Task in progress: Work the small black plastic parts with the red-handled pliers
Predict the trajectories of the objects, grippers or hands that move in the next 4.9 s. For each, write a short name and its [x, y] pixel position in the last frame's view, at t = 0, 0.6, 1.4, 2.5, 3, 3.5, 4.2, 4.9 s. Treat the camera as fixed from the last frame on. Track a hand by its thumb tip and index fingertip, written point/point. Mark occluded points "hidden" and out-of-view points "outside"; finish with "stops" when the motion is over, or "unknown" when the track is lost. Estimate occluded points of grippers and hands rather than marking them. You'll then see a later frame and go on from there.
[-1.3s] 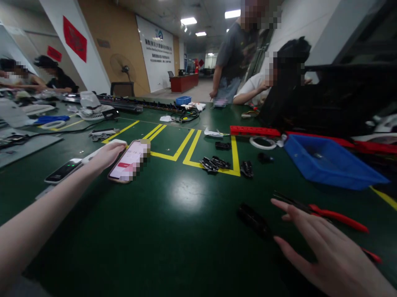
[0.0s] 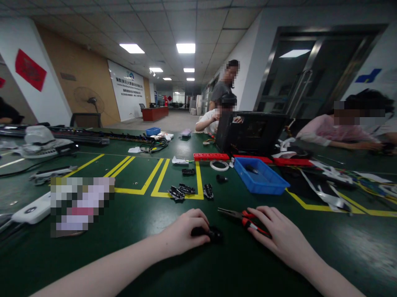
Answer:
red-handled needle-nose pliers: [246, 219] [239, 240] stops
right hand: [251, 227]/[247, 210] [251, 247]/[242, 224] [246, 254]/[240, 224] [245, 249]/[240, 230] stops

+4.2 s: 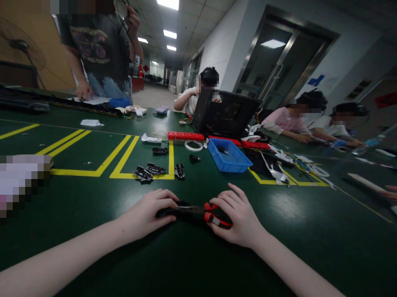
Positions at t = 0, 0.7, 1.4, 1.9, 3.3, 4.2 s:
left hand: [173, 216]/[179, 213] [172, 213]/[179, 213] [173, 218]/[182, 196] [177, 227]/[181, 208] [176, 224]/[173, 212] [177, 224]/[181, 207]
right hand: [212, 220]/[210, 205] [212, 220]/[209, 202] [210, 223]/[207, 206] [209, 229]/[205, 211] stops

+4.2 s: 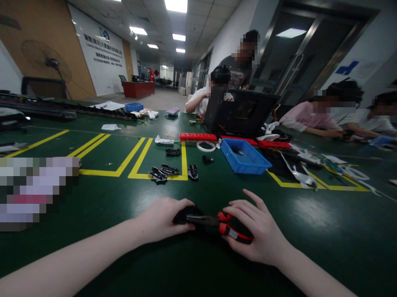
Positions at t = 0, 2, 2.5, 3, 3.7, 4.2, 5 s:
red-handled needle-nose pliers: [221, 224] [231, 213] [230, 215] [230, 213] [229, 216] [229, 216] [226, 217]
small black plastic part: [188, 217] [190, 218] [191, 222] [194, 224] [188, 224] [192, 222] [193, 225]
left hand: [192, 227]/[196, 210] [179, 222]/[197, 211] unknown
right hand: [227, 233]/[223, 213] [235, 219]/[232, 199] [234, 221]/[230, 200] [236, 221]/[232, 197] [238, 221]/[231, 201] [236, 221]/[229, 201] [235, 221]/[228, 204]

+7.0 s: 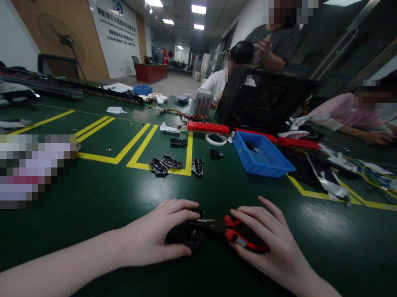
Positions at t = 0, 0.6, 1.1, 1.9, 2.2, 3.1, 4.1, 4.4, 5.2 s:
small black plastic part: [194, 232] [193, 229] [195, 235] [194, 235] [194, 236] [192, 235] [186, 231] [184, 232] [183, 229]
left hand: [187, 250]/[203, 218] [188, 251]/[203, 217] [188, 263]/[198, 228] [187, 263]/[200, 226] [187, 260]/[203, 213] [184, 255]/[197, 226] [180, 239]/[206, 216] [186, 245]/[204, 219] [187, 241]/[197, 222]

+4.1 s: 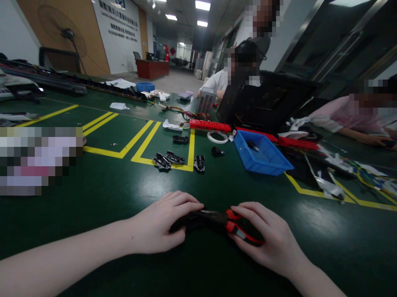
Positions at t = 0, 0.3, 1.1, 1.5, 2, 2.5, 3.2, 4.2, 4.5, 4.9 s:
left hand: [184, 229]/[209, 208] [189, 234]/[207, 211] [190, 231]/[200, 214] [189, 230]/[198, 214] [189, 227]/[197, 213] [189, 228]/[196, 214] stops

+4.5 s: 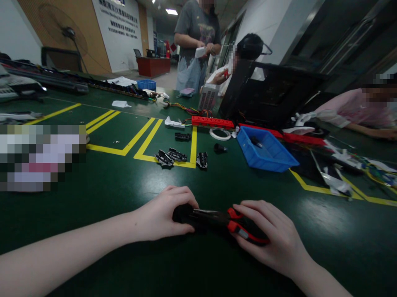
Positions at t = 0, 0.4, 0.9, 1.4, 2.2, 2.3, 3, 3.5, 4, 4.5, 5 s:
red-handled needle-nose pliers: [231, 221] [234, 221] [232, 222] [232, 221] [230, 222] [231, 223] [233, 219] [231, 218] [233, 218] [233, 222] [238, 215]
right hand: [240, 227]/[234, 206] [242, 228]/[236, 207] [240, 229]/[233, 207] [262, 231]/[233, 204] [238, 230]/[231, 206] [240, 228]/[232, 205] [243, 225]/[235, 204] [239, 224]/[233, 203] [240, 225]/[233, 203] [238, 228]/[232, 206] [242, 221]/[240, 200]

